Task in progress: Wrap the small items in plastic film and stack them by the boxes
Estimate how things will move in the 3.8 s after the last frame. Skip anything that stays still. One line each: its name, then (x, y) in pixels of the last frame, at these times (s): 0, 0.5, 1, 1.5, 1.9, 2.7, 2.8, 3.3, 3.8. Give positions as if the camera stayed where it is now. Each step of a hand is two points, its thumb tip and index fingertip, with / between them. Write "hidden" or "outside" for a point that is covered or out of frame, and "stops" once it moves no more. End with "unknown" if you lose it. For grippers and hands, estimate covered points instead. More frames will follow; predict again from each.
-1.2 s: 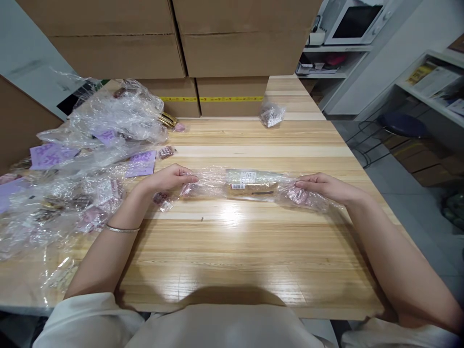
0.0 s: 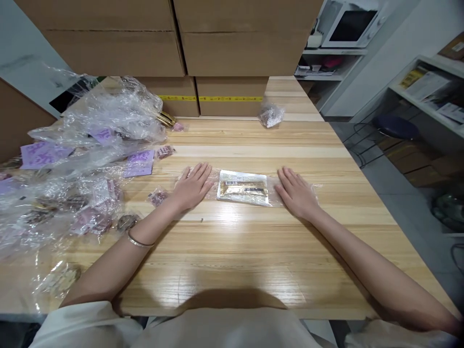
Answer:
silver foil packet: (243, 188) (243, 188) (243, 188) (243, 188) (243, 188) (242, 187) (243, 188) (265, 143) (276, 107)
clear plastic film sheet: (244, 189) (245, 187) (248, 187) (254, 189) (256, 187) (242, 187) (243, 188) (265, 143) (276, 107)
left hand: (212, 182)/(211, 167) (208, 214)/(209, 201) (232, 195)/(232, 173) (260, 208)/(257, 182) (258, 204)/(257, 182) (247, 210)/(250, 180) (230, 211)/(237, 185) (202, 173)/(196, 156) (201, 204)/(204, 191)
right hand: (277, 185)/(279, 170) (253, 210)/(245, 188) (253, 210)/(246, 188) (257, 232)/(269, 231) (268, 198)/(278, 181) (240, 212)/(234, 188) (253, 216)/(243, 187) (276, 155)/(278, 146) (277, 105)/(282, 104)

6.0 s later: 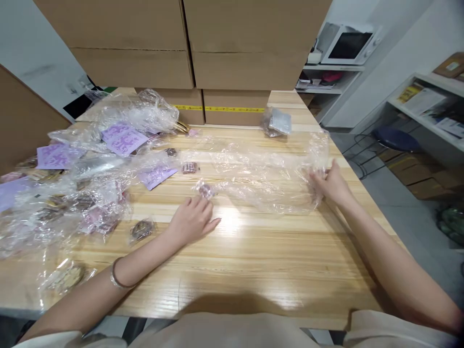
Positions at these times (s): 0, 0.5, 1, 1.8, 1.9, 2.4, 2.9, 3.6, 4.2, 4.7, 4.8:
small pink packet: (205, 190) (204, 173) (211, 174) (261, 192) (262, 196) (260, 193) (260, 193) (258, 192) stops
small pink packet: (189, 167) (190, 165) hidden hidden hidden (245, 196) (245, 196) (242, 193) stops
clear plastic film sheet: (265, 176) (268, 181) (270, 182) (262, 200) (260, 199) (258, 199) (257, 186) (256, 179) (251, 185) (252, 189) (253, 190)
left hand: (220, 219)/(209, 211) (208, 180)/(202, 162) (203, 173)/(207, 165) (254, 197)/(259, 188) (257, 210)/(266, 188) (214, 232)/(226, 208) (217, 195)/(219, 201) (245, 201)/(253, 185) (212, 188)/(216, 191) (212, 186)/(218, 176) (223, 199)/(233, 185)
right hand: (308, 171)/(322, 158) (245, 216)/(237, 189) (241, 220)/(234, 192) (230, 261)/(216, 234) (250, 263)/(234, 243) (298, 227)/(294, 226) (302, 184)/(300, 193) (261, 199)/(257, 177) (282, 198)/(270, 194) (293, 188)/(297, 184) (284, 200)/(280, 185)

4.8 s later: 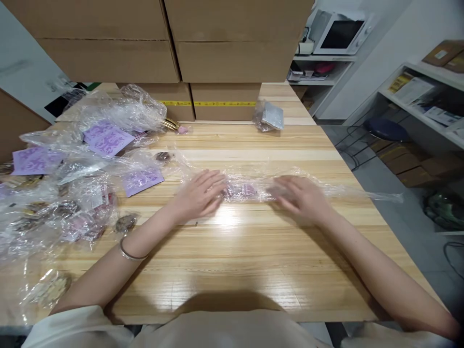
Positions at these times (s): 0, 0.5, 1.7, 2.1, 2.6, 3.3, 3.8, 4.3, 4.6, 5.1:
small pink packet: (231, 190) (232, 181) hidden hidden hidden hidden hidden hidden hidden hidden
clear plastic film sheet: (245, 188) (242, 184) (251, 183) (250, 181) (231, 178) (235, 182) (235, 178) (270, 123) (262, 116) (260, 116)
purple patterned sachet: (143, 180) (143, 180) (143, 180) (143, 180) (143, 180) (143, 180) (143, 180) (143, 180) (143, 180) (157, 180)
small dark brown packet: (162, 156) (162, 156) (162, 156) (162, 156) (162, 156) (162, 156) (162, 156) (162, 156) (175, 157) (194, 160)
clear plastic film sheet: hidden hidden hidden hidden hidden hidden hidden hidden (143, 156) (160, 164)
left hand: (214, 199)/(225, 183) (201, 178)/(200, 184) (244, 211)/(244, 187) (241, 210)/(245, 190) (224, 189)/(224, 173) (224, 185)/(240, 182) (225, 176)/(228, 171) (209, 167)/(208, 160) (189, 163)/(178, 151) (193, 170)/(197, 158)
right hand: (277, 196)/(273, 181) (280, 184)/(273, 188) (247, 212)/(243, 201) (285, 171)/(278, 164) (228, 188)/(222, 181) (235, 189)/(234, 172) (245, 197)/(240, 179) (270, 116)/(275, 116) (257, 127)/(274, 121) (250, 169)/(256, 156)

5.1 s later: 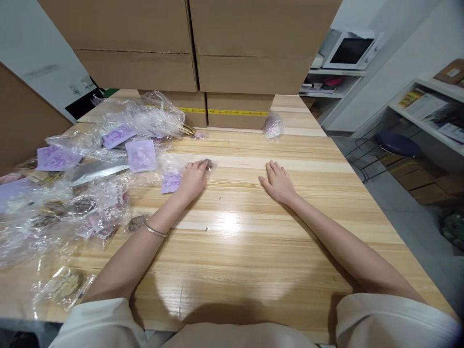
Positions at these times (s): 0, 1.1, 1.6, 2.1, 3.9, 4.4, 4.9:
purple patterned sachet: (171, 182) (204, 181) (204, 181) (204, 181) (207, 180) (220, 156) (243, 207)
small dark brown packet: (207, 164) hidden hidden hidden hidden (250, 209) hidden
clear plastic film sheet: (174, 166) (259, 184) (250, 200) (254, 240) hidden (255, 225) (253, 222)
left hand: (205, 175)/(209, 163) (241, 190)/(236, 153) (230, 204)/(226, 194) (248, 228)/(246, 220) (207, 183)/(210, 167) (220, 151)/(216, 152) (238, 201)/(223, 185)
right hand: (260, 176)/(266, 163) (285, 158)/(248, 174) (260, 203)/(256, 183) (263, 222)/(250, 192) unknown

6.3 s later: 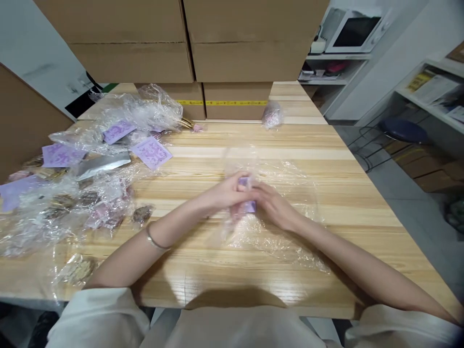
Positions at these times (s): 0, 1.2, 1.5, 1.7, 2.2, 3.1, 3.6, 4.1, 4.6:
purple patterned sachet: (246, 195) (244, 194) (246, 196) (253, 189) (250, 203) (254, 200) (254, 197) stops
clear plastic film sheet: (265, 208) (275, 199) (274, 193) (261, 179) (252, 185) (255, 185) stops
left hand: (259, 196)/(253, 175) (227, 169)/(234, 163) (221, 181)/(240, 176) (220, 184)/(231, 183) (211, 209)/(227, 200) (209, 183)/(215, 184) (215, 176)/(209, 181) (208, 178)/(209, 162) (218, 186)/(229, 178)
right hand: (255, 196)/(244, 185) (247, 232)/(244, 204) (268, 228)/(251, 206) (280, 202)/(263, 190) (277, 226)/(264, 201) (293, 213)/(278, 208) (295, 204)/(300, 211) (305, 203)/(303, 201) (282, 213)/(271, 192)

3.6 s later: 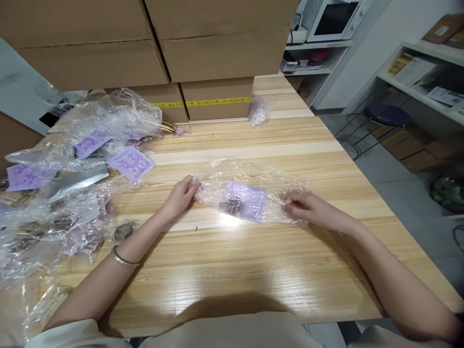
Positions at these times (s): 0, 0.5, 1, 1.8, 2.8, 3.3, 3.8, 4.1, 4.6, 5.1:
purple patterned sachet: (244, 201) (245, 200) (245, 200) (253, 179) (254, 177) (257, 177) (258, 179) (258, 177) (258, 175) (254, 180)
clear plastic film sheet: (245, 193) (245, 193) (247, 190) (250, 181) (254, 177) (265, 175) (270, 182) (261, 177) (258, 175) (254, 180)
left hand: (201, 183)/(196, 189) (194, 186)/(193, 170) (205, 193)/(217, 183) (202, 172)/(198, 179) (213, 177)/(217, 162) (247, 166)/(255, 144) (268, 180)/(267, 167) (271, 185)/(271, 170) (259, 183)/(260, 152) (244, 187)/(252, 171)
right hand: (286, 205)/(292, 212) (297, 203)/(295, 200) (275, 215)/(262, 194) (294, 182)/(285, 188) (256, 190)/(259, 169) (258, 184)/(258, 169) (260, 211)/(278, 209) (264, 191)/(275, 177) (256, 191)/(256, 169) (262, 195)/(255, 174)

